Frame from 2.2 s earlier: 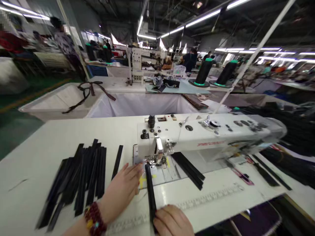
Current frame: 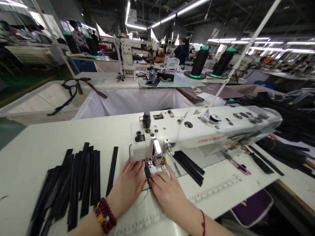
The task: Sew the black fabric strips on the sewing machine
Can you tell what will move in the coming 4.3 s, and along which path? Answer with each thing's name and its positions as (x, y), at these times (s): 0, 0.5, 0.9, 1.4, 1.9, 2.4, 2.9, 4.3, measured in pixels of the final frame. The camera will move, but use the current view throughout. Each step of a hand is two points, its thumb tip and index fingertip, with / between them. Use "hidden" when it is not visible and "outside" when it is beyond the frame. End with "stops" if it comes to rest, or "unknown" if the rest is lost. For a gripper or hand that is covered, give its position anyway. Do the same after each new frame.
black fabric strip: (147, 170) (146, 165) (147, 172) (149, 184) (151, 200) (149, 185) (149, 181) (147, 166)
right hand: (154, 185)/(148, 182) (149, 172)/(145, 168) unknown

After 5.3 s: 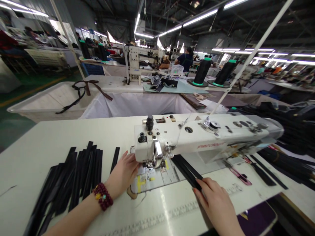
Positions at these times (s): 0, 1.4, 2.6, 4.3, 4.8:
black fabric strip: (189, 172) (150, 197) (149, 195) (145, 168) (144, 184)
left hand: (138, 165)/(143, 165) (139, 190)/(146, 177) (146, 190)/(146, 176) unknown
right hand: (196, 187)/(196, 179) (157, 224)/(150, 221) (154, 235)/(151, 224) (148, 178)/(144, 174) (149, 180)/(143, 177)

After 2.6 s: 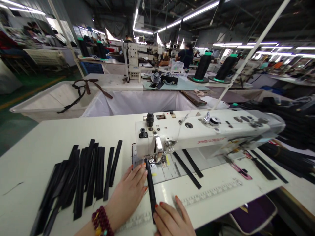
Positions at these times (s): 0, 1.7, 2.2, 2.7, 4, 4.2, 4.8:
black fabric strip: (151, 190) (146, 164) (146, 180) (146, 203) (151, 186) (150, 186) (149, 175)
right hand: (156, 227)/(153, 217) (150, 174)/(146, 170) (151, 175)/(145, 172) (151, 234)/(144, 229) (155, 202)/(151, 197) (159, 210)/(152, 202) (157, 199)/(151, 195)

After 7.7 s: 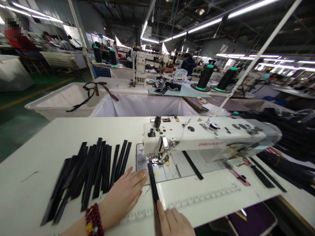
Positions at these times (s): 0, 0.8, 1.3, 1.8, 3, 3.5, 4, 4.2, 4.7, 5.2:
black fabric strip: (154, 193) (153, 182) (154, 186) (152, 171) (150, 160) (146, 169) (140, 181) (136, 190) (153, 190) (153, 183)
left hand: (138, 189)/(148, 179) (147, 181)/(151, 169) (148, 190)/(152, 176) (148, 179)/(149, 167) (149, 174)/(149, 166) (144, 152)/(146, 155) unknown
right hand: (166, 213)/(155, 200) (160, 196)/(154, 187) (151, 223)/(153, 206) (151, 199)/(151, 186) (159, 186)/(154, 182) (163, 197)/(157, 191) (164, 198)/(157, 193) (134, 230)/(131, 228) (159, 215)/(151, 212) (160, 205)/(152, 202)

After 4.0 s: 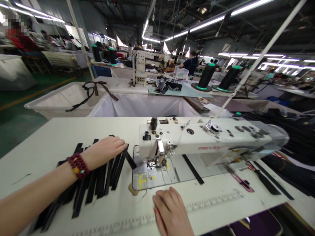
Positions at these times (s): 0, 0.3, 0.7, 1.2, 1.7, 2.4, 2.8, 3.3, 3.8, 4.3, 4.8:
black fabric strip: (135, 186) (130, 196) (148, 197) (149, 190) (150, 192) (150, 185) (148, 175) (148, 170) (147, 167) (131, 163) (121, 164)
black fabric strip: (193, 169) (193, 169) (193, 169) (193, 169) (193, 169) (193, 169) (193, 169) (193, 169) (193, 169) (192, 170) (150, 206)
right hand: (160, 206)/(154, 200) outside (154, 226)/(146, 221) (156, 214)/(147, 209) (154, 220)/(148, 213) (147, 218)/(149, 207) (148, 198)/(147, 189) (152, 181)/(147, 175) (154, 181)/(149, 177) (205, 179)/(205, 182) (158, 231)/(150, 225)

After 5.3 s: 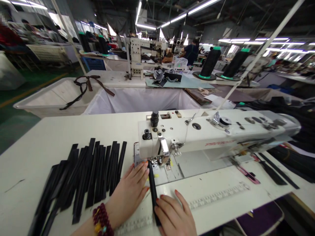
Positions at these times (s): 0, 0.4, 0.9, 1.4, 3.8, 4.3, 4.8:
black fabric strip: (153, 191) (154, 192) (155, 195) (153, 182) (153, 193) (152, 185) (153, 188)
left hand: (145, 185)/(150, 171) (147, 184)/(150, 170) (149, 194)/(151, 178) (147, 181)/(149, 168) (146, 190)/(152, 175) (146, 179)/(150, 167) (146, 182)/(150, 169)
right hand: (163, 215)/(154, 210) (162, 216)/(155, 208) outside/(158, 223) (154, 209)/(154, 199) unknown

